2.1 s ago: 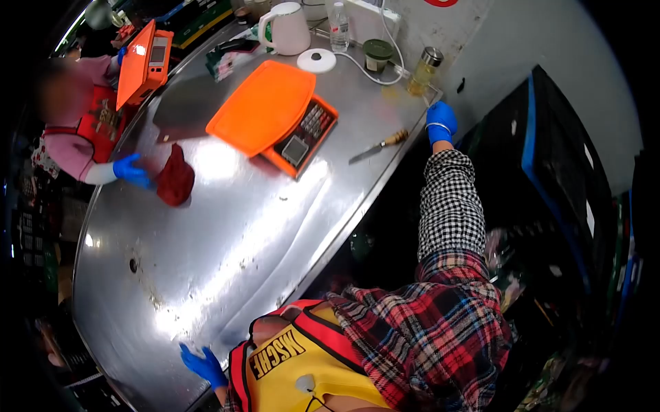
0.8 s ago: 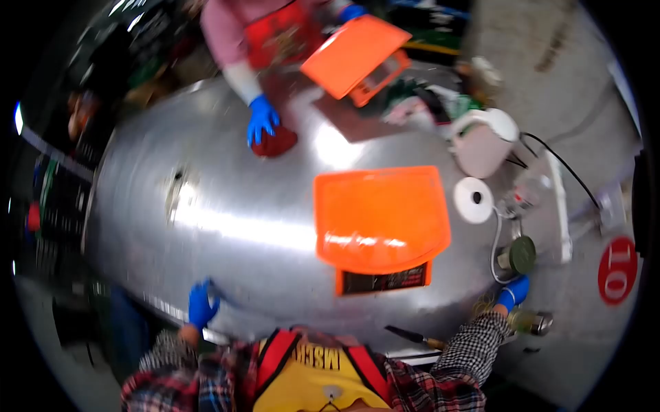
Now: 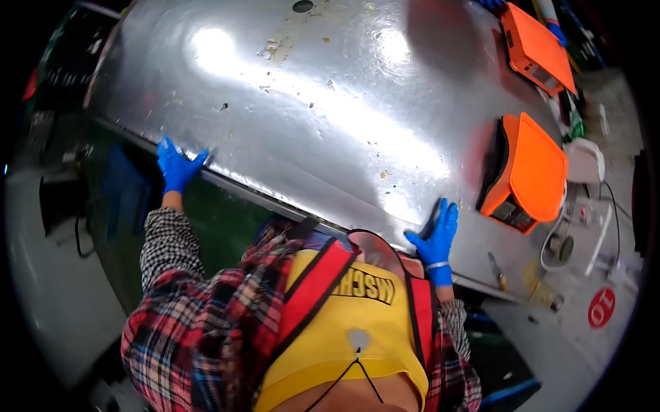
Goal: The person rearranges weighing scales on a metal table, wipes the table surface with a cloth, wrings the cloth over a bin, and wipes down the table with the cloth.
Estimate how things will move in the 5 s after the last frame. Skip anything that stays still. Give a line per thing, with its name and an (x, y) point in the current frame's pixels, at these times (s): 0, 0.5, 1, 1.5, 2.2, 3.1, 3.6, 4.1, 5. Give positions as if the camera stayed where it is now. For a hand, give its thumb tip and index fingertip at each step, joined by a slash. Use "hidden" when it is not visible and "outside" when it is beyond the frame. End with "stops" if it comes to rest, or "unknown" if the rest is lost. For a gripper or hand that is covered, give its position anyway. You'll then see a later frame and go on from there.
left hand: (202, 153)/(166, 137) (330, 284)/(293, 258) (345, 299)/(317, 291) (390, 323)/(368, 321) (275, 282)/(249, 274) (344, 239)/(310, 205) (446, 182)/(436, 141) (261, 197)/(224, 180) (247, 173)/(208, 171)
right hand: (410, 232)/(445, 201) (432, 267)/(455, 230) (531, 328)/(530, 325) (593, 297)/(598, 287) (537, 258)/(559, 256) (430, 191)/(472, 174) (434, 162)/(456, 146) (388, 264)/(394, 228) (494, 258)/(501, 239)

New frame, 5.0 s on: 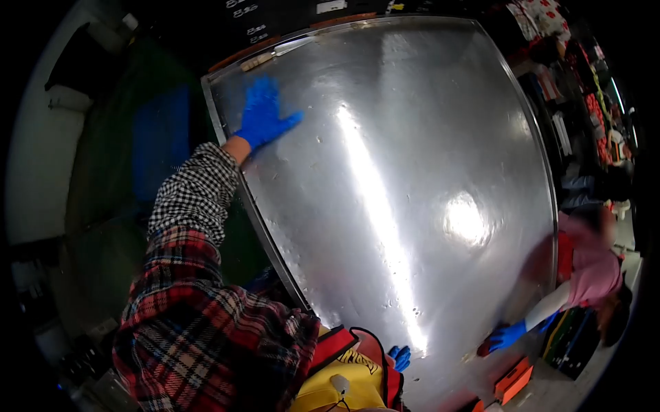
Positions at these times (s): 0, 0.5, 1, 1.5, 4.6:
left hand: (297, 116)/(273, 79) (450, 267)/(463, 228) (257, 133)/(251, 85) (294, 227)/(333, 178) unknown
right hand: (378, 354)/(396, 347) (365, 352)/(392, 341) (366, 351)/(391, 340) (358, 344)/(385, 332) unknown

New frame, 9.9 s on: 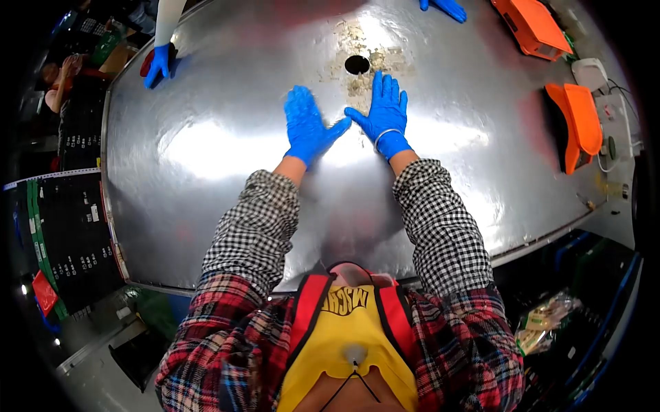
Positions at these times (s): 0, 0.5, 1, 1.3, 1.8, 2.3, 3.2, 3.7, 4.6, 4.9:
left hand: (346, 123)/(305, 89) (356, 62)/(350, 45) (212, 236)/(176, 215) (181, 250)/(152, 249) (260, 150)/(221, 101) (341, 99)/(327, 71) (156, 258)/(134, 263) (152, 242)/(134, 247) (251, 228)/(197, 203) (375, 138)/(331, 92)
right hand: (348, 110)/(380, 73) (357, 53)/(353, 36) (379, 238)/(403, 184) (382, 236)/(422, 198) (341, 134)/(377, 81) (335, 94)/(325, 63) (254, 286)/(234, 285) (175, 255)/(160, 243) (461, 237)/(506, 205) (434, 115)/(471, 90)

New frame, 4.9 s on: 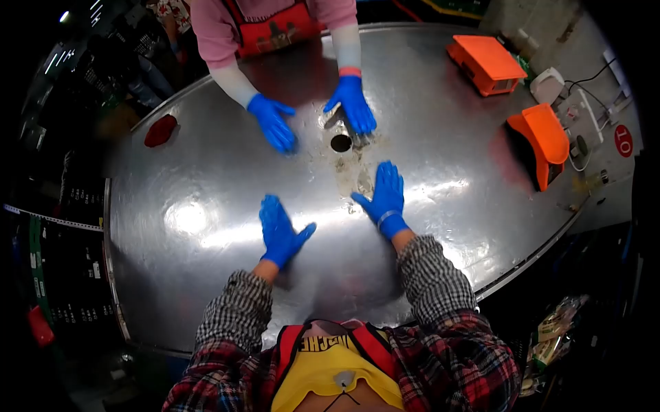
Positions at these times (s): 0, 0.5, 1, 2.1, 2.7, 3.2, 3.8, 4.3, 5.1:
left hand: (311, 228)/(273, 200) (344, 158)/(333, 133) (288, 240)/(268, 210) (345, 245)/(323, 219) (351, 235)/(318, 217) (341, 238)/(317, 221) (317, 320)/(294, 311) (332, 312)/(309, 302) (323, 341)/(300, 336)
right hand: (356, 198)/(385, 165) (332, 142)/(325, 125) (497, 224)/(522, 208) (532, 259)/(534, 252) (517, 245)/(516, 240) (495, 226)/(491, 204) (481, 241)/(472, 242) (434, 281)/(434, 283) (438, 262)/(439, 219)

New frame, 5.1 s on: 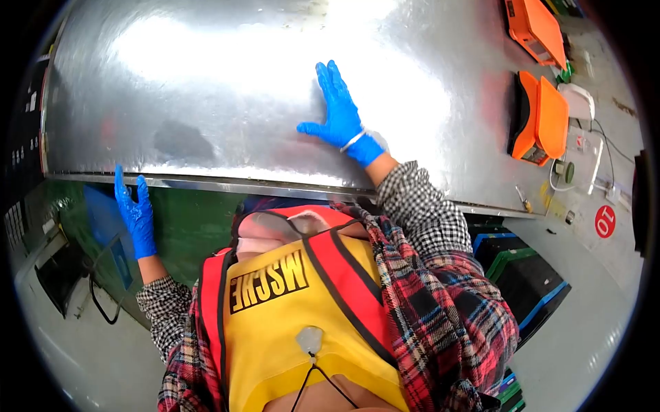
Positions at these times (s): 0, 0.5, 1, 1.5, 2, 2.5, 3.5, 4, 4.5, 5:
knife with pale wooden handle: (44, 146) (44, 146) (44, 146) (44, 146) (44, 146) (44, 146) (44, 146) (64, 117) (56, 115) (65, 108)
left hand: (139, 180)/(120, 168) (148, 206)/(128, 198) (151, 227)/(129, 223) (148, 224)/(128, 222) (138, 221)/(125, 221) (136, 222)/(122, 222) (74, 180)/(66, 181) (82, 120)/(75, 123) (77, 130)/(75, 133) (86, 131)/(82, 137)
right hand: (307, 123)/(336, 67) (271, 36)/outside (275, 173)/(250, 173) (248, 99)/(230, 80) (232, 67)/(213, 50) (234, 95)/(215, 80) (170, 12)/outside (101, 120)/(92, 108) (94, 144)/(85, 139) outside

